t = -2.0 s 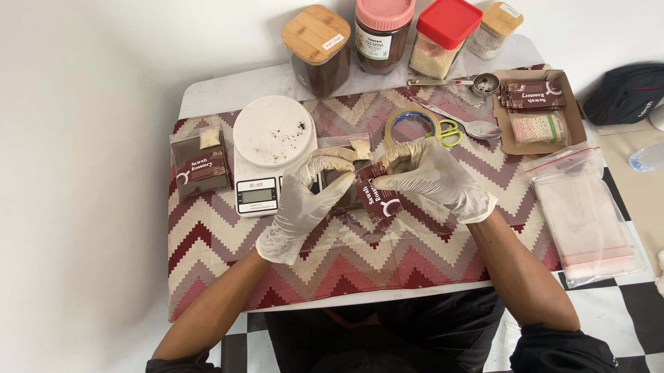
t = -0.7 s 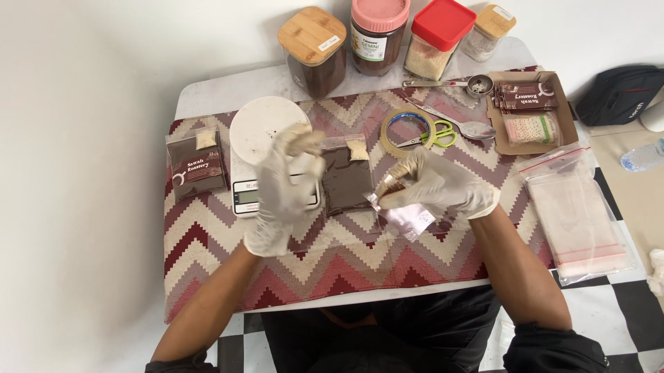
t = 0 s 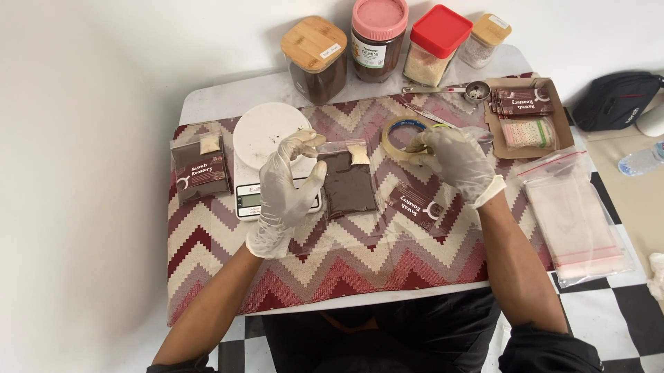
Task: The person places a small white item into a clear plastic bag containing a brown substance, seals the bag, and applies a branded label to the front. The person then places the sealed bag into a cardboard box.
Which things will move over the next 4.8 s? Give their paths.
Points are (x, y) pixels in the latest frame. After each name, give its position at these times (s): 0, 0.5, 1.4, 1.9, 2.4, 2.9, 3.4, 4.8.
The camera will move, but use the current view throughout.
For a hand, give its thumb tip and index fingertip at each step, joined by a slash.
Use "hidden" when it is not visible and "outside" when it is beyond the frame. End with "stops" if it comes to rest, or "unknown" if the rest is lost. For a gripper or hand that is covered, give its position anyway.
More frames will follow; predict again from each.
roll of clear tape: (408, 139) (352, 163) (354, 170) (344, 191) (324, 194) (323, 194) (332, 195) (333, 178)
green-handled scissors: (433, 133) (433, 133) (433, 133) (433, 133) (429, 141) (426, 143) (372, 180) (422, 145)
left hand: (327, 163)/(317, 139) (348, 177)/(339, 147) (345, 171)/(343, 164) (328, 165)/(328, 158) (322, 164)/(318, 154) (320, 161)/(315, 150) (325, 167)/(321, 157) (321, 160)/(317, 152)
right hand: (411, 163)/(412, 150) (365, 185)/(363, 178) (349, 183)/(356, 175) (366, 168)/(366, 160) (440, 147)/(434, 135) (434, 147)/(424, 137) (385, 198)/(376, 163) (430, 153)/(430, 137)

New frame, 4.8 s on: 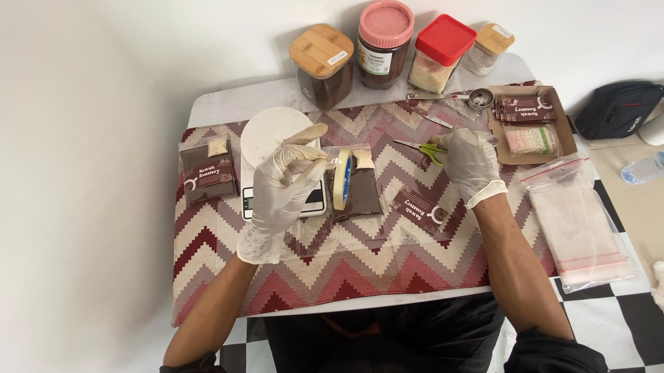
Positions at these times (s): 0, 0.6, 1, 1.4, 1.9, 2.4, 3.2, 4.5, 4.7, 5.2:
maroon branded label: (420, 209) (420, 209) (420, 209) (420, 209) (420, 209) (418, 196) (418, 146) (381, 196) (384, 198) (420, 166)
roll of clear tape: (342, 178) (358, 160) (348, 178) (420, 118) (427, 126) stops
green-handled scissors: (426, 150) (438, 136) stops
left hand: (329, 163)/(325, 154) (357, 180)/(353, 172) (340, 167)/(336, 159) (298, 146)/(295, 140) (322, 156)/(316, 150) (324, 154)/(321, 149) (328, 159)/(325, 155) (358, 171)/(355, 166) (359, 173)/(357, 168) (332, 155)/(322, 140)
right hand: (433, 158)/(433, 143) (360, 168)/(350, 161) (363, 187)/(359, 196) (408, 148)/(409, 140) (404, 169)/(419, 166) (416, 205)/(416, 178) (398, 138)/(402, 125) (352, 192)/(349, 183) (352, 191)/(353, 184) (379, 165)/(382, 162)

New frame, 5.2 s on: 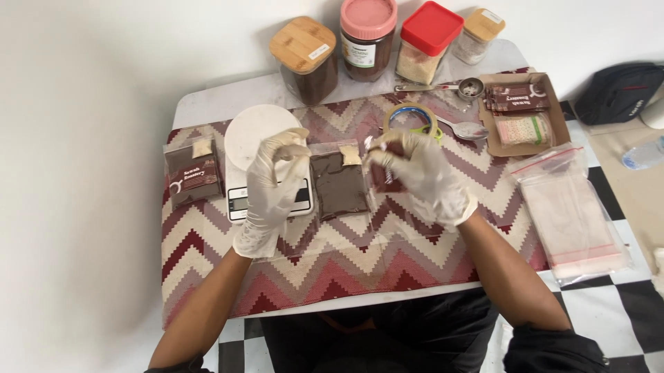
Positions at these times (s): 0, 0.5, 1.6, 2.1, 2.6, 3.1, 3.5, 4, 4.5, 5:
maroon branded label: (388, 169) (414, 171) (408, 143) (393, 161) (392, 160) (379, 157) (379, 156) (388, 144) (379, 155) (381, 148)
left hand: (310, 156)/(299, 141) (326, 167)/(315, 145) (388, 239)/(395, 221) (377, 222)/(385, 206) (361, 196)/(363, 186) (364, 192)/(355, 171) (364, 189)/(353, 171) (366, 191)/(352, 164) (362, 187)/(349, 163) (363, 189)/(348, 169)
right hand: (359, 164)/(363, 160) (393, 156)/(401, 143) (403, 115)/(411, 99) (391, 136)/(397, 113) (381, 148)/(386, 134) (382, 137)/(392, 131) (380, 139)/(393, 136) (397, 123)/(412, 126) (378, 135)/(393, 136) (388, 132)/(404, 135)

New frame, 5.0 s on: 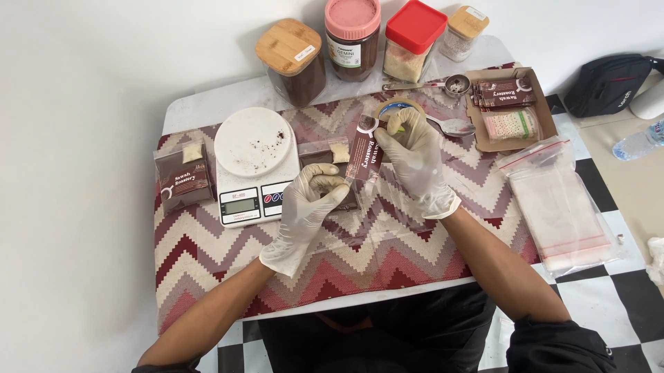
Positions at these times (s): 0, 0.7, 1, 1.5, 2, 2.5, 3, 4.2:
maroon branded label: (366, 147) (370, 142) (389, 156) (381, 178) stops
roll of clear tape: (399, 117) (399, 117) (399, 117) (397, 118) (352, 127) (313, 168) (322, 158) (286, 193)
left hand: (350, 189)/(336, 169) (351, 193)/(334, 177) (342, 188)/(328, 171) (333, 180)/(321, 164) (309, 165)/(293, 141) (315, 178)/(310, 159) (311, 172)/(314, 169) (280, 170)/(281, 166)
right hand: (373, 130)/(389, 133) (377, 125)/(396, 132) (383, 139)/(403, 130) (392, 151)/(394, 137) (370, 159)/(372, 144) (336, 190)/(335, 176) (331, 187)/(334, 172) (415, 153)/(411, 138)

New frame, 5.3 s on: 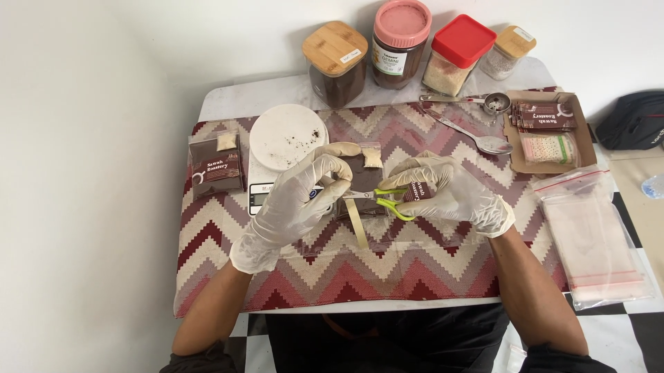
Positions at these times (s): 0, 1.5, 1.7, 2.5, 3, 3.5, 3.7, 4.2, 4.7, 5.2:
maroon branded label: (418, 191) (418, 191) (418, 191) (418, 191) (418, 191) (418, 191) (418, 191) (418, 177) (377, 193) (366, 206)
roll of clear tape: (356, 221) (354, 178) (364, 185) (364, 181) (397, 158) (444, 125) stops
green-handled scissors: (384, 199) (442, 143) (447, 152) stops
left hand: (345, 182)/(346, 181) (324, 155)/(324, 150) (342, 169)/(342, 164) (354, 174)/(357, 173) (339, 158)/(342, 157) (327, 152)/(328, 153) (328, 152)/(330, 152) (334, 157)/(336, 156) (350, 165)/(349, 165) (364, 175)/(361, 173)
right hand: (391, 214)/(387, 185) (424, 146)/(425, 132) (383, 174)/(370, 162) (372, 193)/(370, 186) (388, 170)/(392, 167) (423, 140)/(437, 126) (408, 167)/(435, 146) (407, 177)/(420, 141) (368, 183)/(375, 169) (360, 196)/(367, 183)

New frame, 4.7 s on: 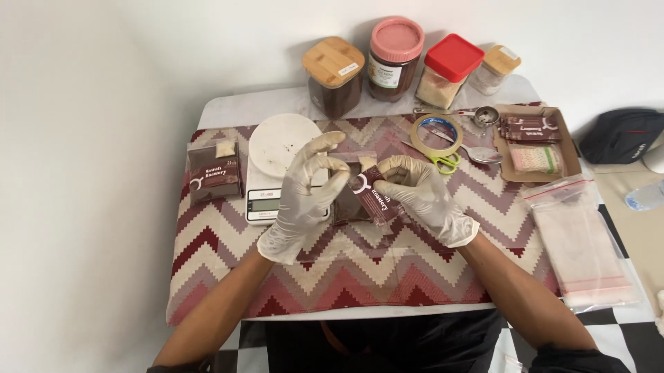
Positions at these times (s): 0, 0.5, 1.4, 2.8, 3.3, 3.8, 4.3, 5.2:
maroon branded label: (375, 196) (364, 208) (366, 209) (395, 153) (387, 173) (362, 204) (365, 206) (367, 171)
clear bag of brown powder: (352, 191) (352, 191) (352, 191) (352, 191) (358, 193) (357, 186) (358, 186) (356, 161)
left hand: (348, 168)/(347, 168) (362, 178)/(359, 177) (364, 178)/(359, 177) (339, 172)/(340, 145) (345, 156)/(343, 150) (340, 145)/(345, 145) (347, 191)/(348, 155) (343, 169)/(332, 107)
right hand: (365, 188)/(372, 174) (357, 200)/(364, 187) (358, 199)/(363, 185) (414, 139)/(418, 143) (390, 154)/(396, 149) (353, 189)/(347, 184) (356, 186)/(370, 181) (368, 167)/(360, 162)

